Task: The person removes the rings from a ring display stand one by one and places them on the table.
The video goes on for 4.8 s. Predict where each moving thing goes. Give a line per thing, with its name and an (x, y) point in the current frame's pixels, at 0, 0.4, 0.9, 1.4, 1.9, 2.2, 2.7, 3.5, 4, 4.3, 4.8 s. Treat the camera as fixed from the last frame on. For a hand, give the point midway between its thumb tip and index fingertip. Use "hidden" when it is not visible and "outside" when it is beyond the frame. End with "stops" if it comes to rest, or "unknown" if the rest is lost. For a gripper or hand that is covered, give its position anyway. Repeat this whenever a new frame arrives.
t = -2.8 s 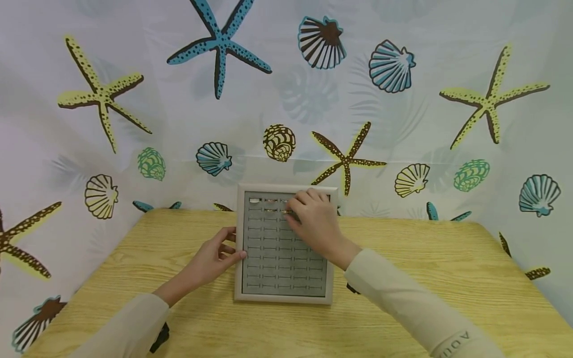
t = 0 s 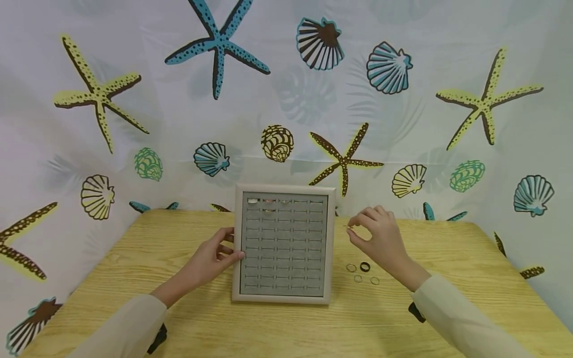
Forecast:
thin gold ring: (346, 228) (362, 246) (376, 261) (377, 267) stops
right hand: (327, 224) (341, 241) (353, 254) (353, 261) (353, 262) (353, 259) (345, 242) (320, 221) (297, 216) (285, 210) (273, 203)

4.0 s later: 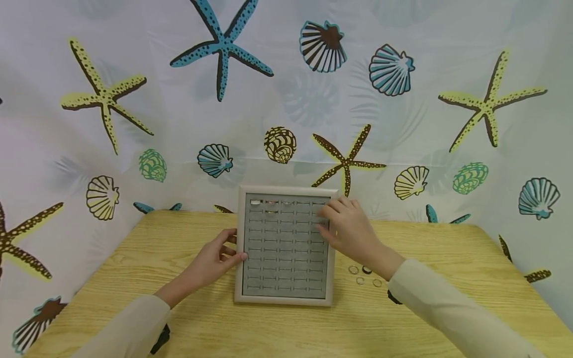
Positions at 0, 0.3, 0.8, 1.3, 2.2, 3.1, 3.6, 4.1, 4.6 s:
silver ring with pale stone: (286, 204) (286, 204) (286, 204) (286, 204) (287, 203) (339, 213) (373, 246) (389, 269) (391, 280)
right hand: (299, 217) (287, 211) (275, 204) (273, 201) (274, 201) (321, 214) (351, 239) (364, 260) (366, 271)

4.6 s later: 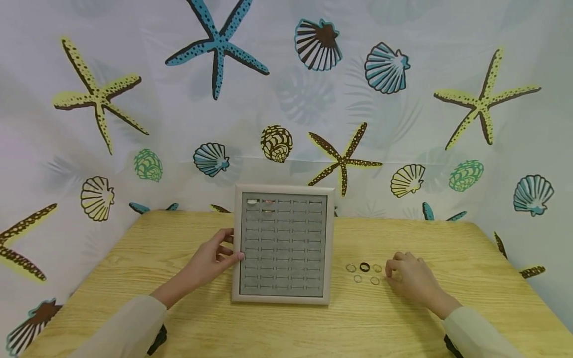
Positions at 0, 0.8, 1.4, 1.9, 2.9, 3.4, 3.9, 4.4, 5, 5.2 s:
right hand: (362, 269) (361, 266) (343, 238) (319, 209) (269, 209) (257, 209) (255, 208) (255, 209) (258, 211) (263, 210)

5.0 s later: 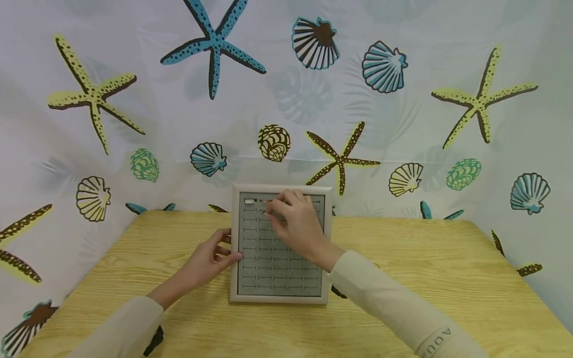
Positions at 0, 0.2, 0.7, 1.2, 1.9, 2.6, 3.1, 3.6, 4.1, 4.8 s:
gold ring with dark stone: (266, 213) (271, 212) (306, 218) (343, 236) (363, 277) (363, 285) stops
right hand: (255, 210) (261, 210) (292, 216) (325, 232) (342, 268) (342, 279) (341, 277) (335, 258) (320, 229) (289, 211)

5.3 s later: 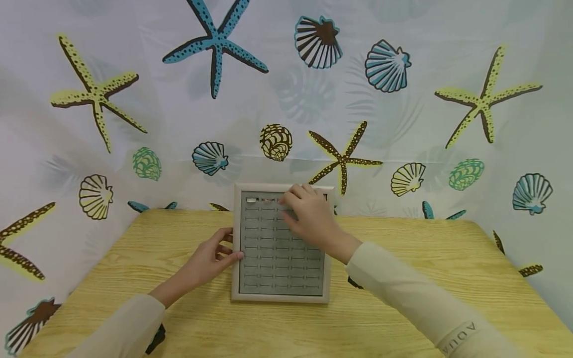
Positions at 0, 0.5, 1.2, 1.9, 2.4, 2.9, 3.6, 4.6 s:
ring with pink decoration: (267, 200) (267, 200) (266, 200) (267, 201) (268, 205) (292, 218) (342, 241) (352, 281)
right hand: (267, 205) (256, 200) (254, 197) (254, 198) (258, 202) (278, 213) (323, 235) (332, 270)

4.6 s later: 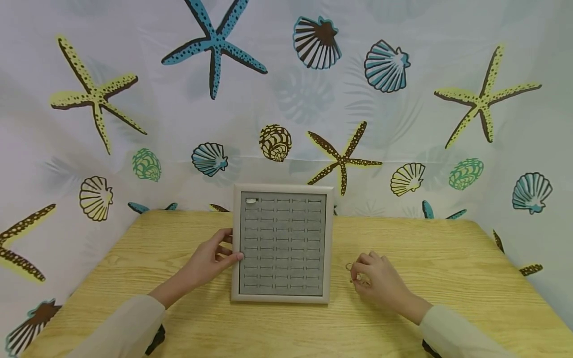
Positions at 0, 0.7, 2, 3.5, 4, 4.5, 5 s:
right hand: (332, 270) (330, 278) (322, 250) (276, 208) (254, 205) (243, 201) (242, 196)

